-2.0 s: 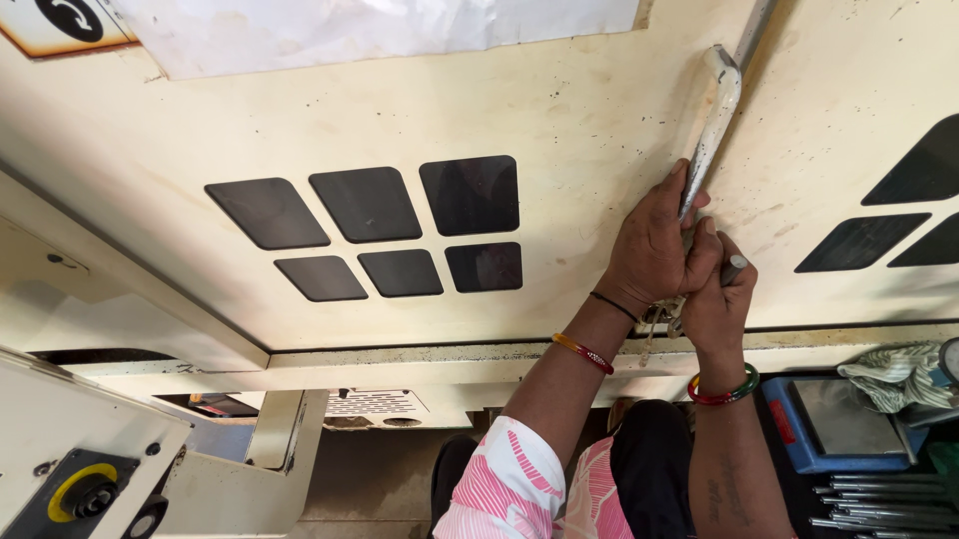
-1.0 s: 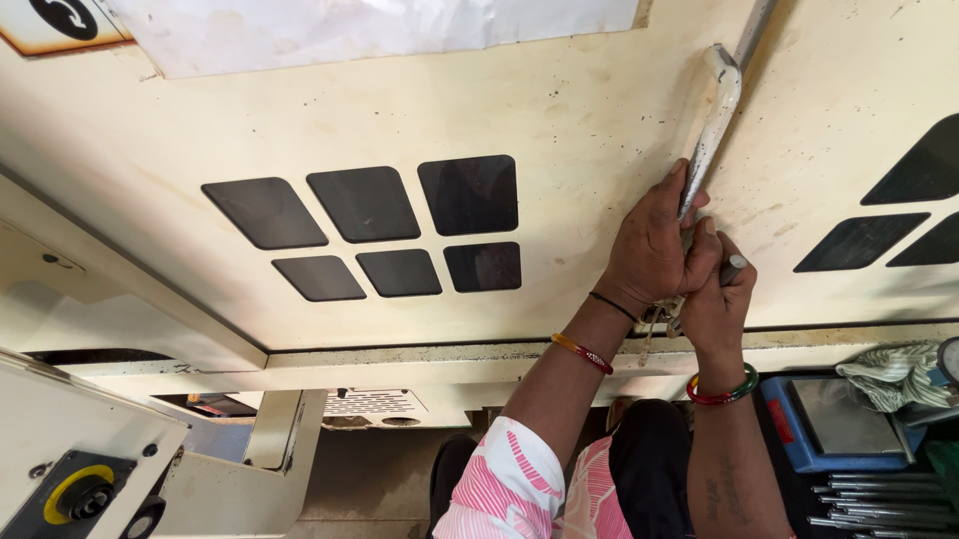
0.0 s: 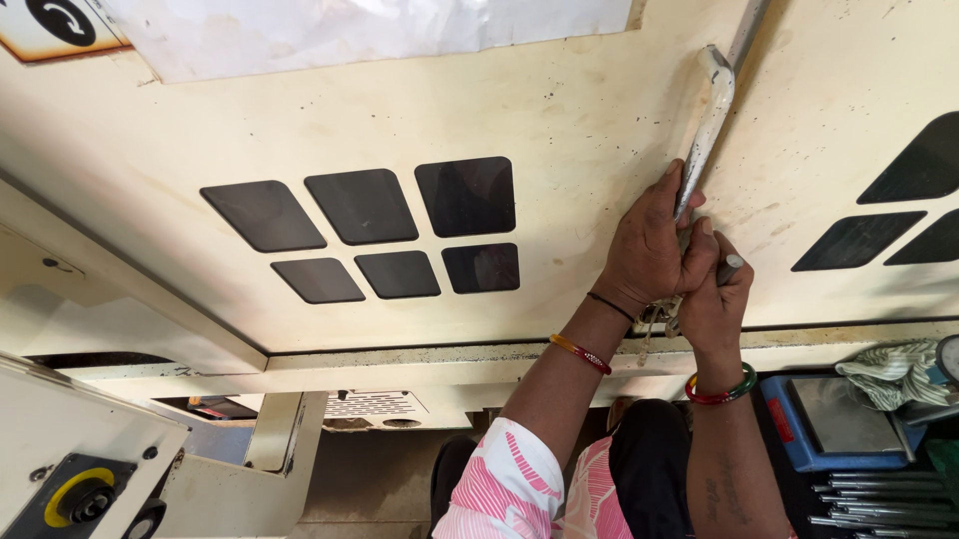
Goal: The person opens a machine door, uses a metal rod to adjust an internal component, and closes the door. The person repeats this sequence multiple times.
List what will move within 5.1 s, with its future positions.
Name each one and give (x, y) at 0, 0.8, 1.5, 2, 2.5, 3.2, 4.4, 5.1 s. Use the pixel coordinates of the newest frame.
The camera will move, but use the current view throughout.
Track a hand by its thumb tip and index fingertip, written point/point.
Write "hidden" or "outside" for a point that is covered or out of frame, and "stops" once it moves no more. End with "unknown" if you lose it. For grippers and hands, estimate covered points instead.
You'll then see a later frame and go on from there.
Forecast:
cream sliding door with paper sheet and large handle: (409, 150) (410, 148) (409, 146) (331, 151) (130, 122) outside outside outside
cream sliding door with small handle: (860, 163) (861, 164) (886, 158) (885, 169) (635, 251) stops
shiny steel rod: (728, 269) (727, 271) (735, 268) (742, 332) (481, 238) (395, 152) (350, 111) (361, 111)
shiny steel rod: hidden hidden hidden hidden (402, 131) (402, 131) (388, 167) (397, 169)
left hand: (705, 225)/(676, 165) (705, 224)/(678, 166) (729, 188)/(702, 169) (631, 198)/(608, 215) (369, 201)/(354, 187) (165, 241)/(153, 241) (125, 247)/(109, 252) (136, 248)/(119, 253)
right hand: (703, 239)/(682, 263) (708, 234)/(675, 253) (708, 241)/(681, 245) (731, 305)/(707, 296) (520, 212)/(509, 218) (406, 108)/(444, 132) (393, 121)/(424, 107) (405, 119)/(434, 109)

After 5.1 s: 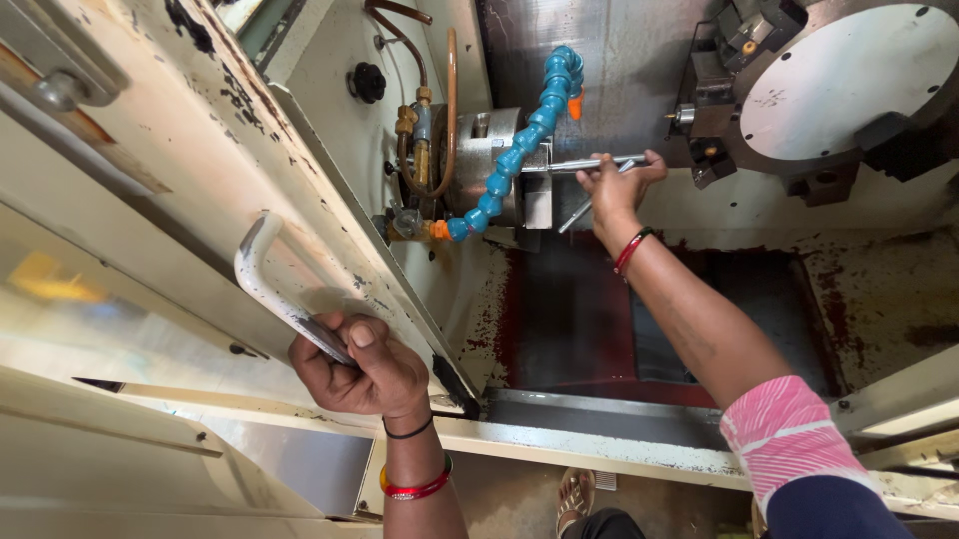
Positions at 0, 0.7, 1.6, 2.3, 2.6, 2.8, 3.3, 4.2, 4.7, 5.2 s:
cream sliding door with paper sheet and large handle: (195, 202) (193, 206) (192, 213) (334, 261) (341, 306) (369, 313) (529, 288) (691, 281) (746, 310) (739, 307)
shiny steel rod: (587, 163) (560, 166) (565, 177) (565, 177) (565, 177) hidden hidden hidden hidden hidden
shiny steel rod: (578, 214) (554, 231) (572, 249) (497, 476) (480, 504) (468, 524) outside outside outside outside
left hand: (352, 331)/(329, 325) (347, 338)/(327, 331) (353, 328)/(329, 331) (387, 275)/(399, 286) (453, 291)/(463, 289) (544, 306)/(543, 307) (876, 364)/(848, 370) outside outside outside
right hand: (603, 159)/(640, 151) (558, 187)/(585, 162) (564, 203)/(587, 168) outside/(406, 512) outside outside outside outside outside outside

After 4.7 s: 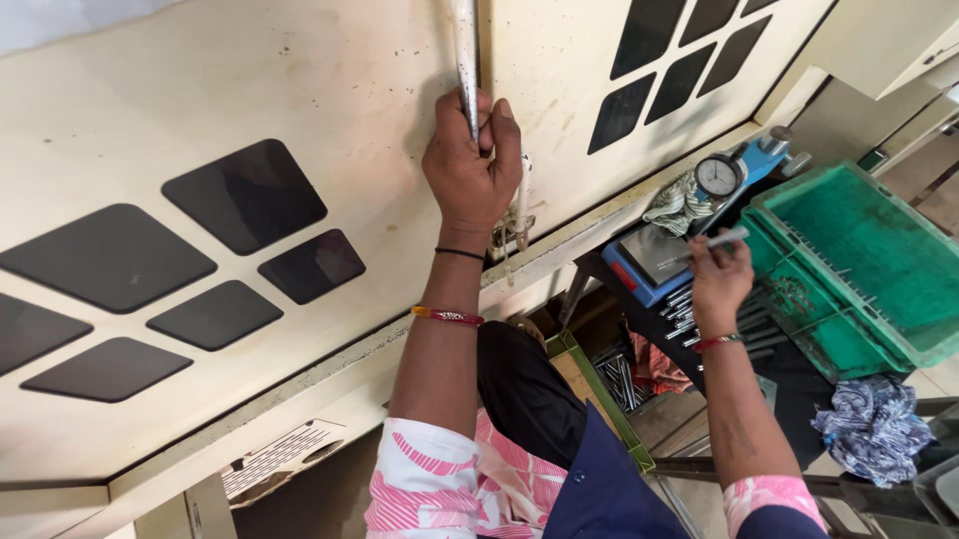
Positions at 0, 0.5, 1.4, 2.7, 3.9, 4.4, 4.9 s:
shiny steel rod: (712, 244) (676, 241) (676, 239) (679, 223) stops
right hand: (699, 247)/(720, 233) (659, 250)/(678, 235) (650, 258)/(663, 250) (658, 241)/(668, 235) stops

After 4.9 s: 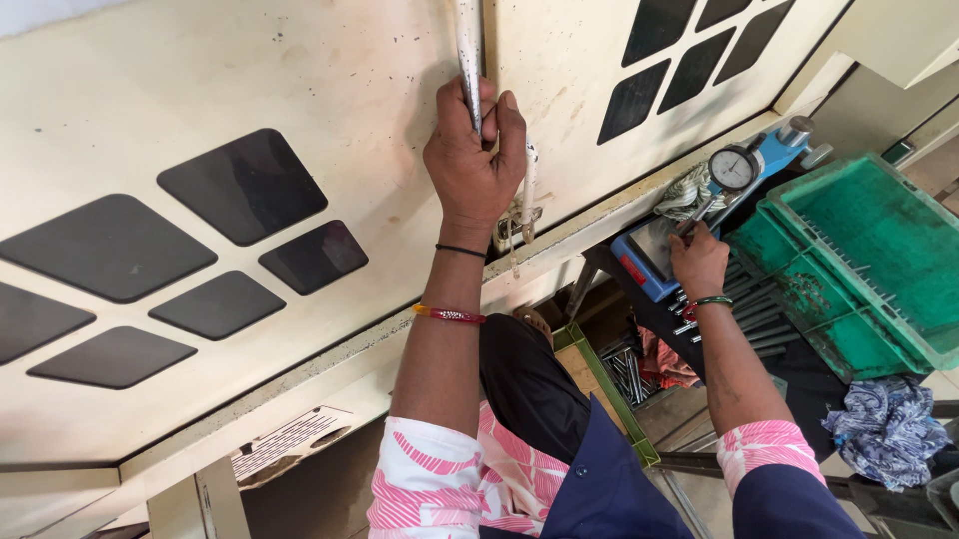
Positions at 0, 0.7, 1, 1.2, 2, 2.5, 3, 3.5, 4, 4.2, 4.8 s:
cream sliding door with paper sheet and large handle: (192, 157) (190, 161) (182, 144) (166, 152) stops
shiny steel rod: (697, 217) (693, 220) (669, 241) (630, 278) (549, 337) (456, 355) (423, 372) (447, 373) (424, 390) (432, 387) (443, 371)
flat metal snap gauge: (778, 389) (778, 389) (778, 389) (778, 389) (748, 383) (752, 377) (761, 385) (614, 351) (454, 424) (467, 426) (494, 384)
left hand: (508, 96)/(489, 87) (506, 102)/(483, 85) (525, 130)/(450, 78) (598, 261)/(535, 214) (558, 340)/(557, 328) (461, 356)/(465, 341) (427, 373)/(430, 355) (456, 373)/(468, 366) (464, 384)/(448, 389) (459, 379)/(452, 386) (455, 383)/(451, 363)
right hand: (672, 237)/(684, 229) (668, 241)/(683, 241) (640, 261)/(653, 262) (611, 306)/(618, 297) (723, 371)/(759, 367) (724, 376)/(772, 351) (745, 357)/(766, 349) (634, 317)/(605, 311) (472, 364)/(466, 371) (477, 387)/(478, 397) (508, 343)/(500, 364)

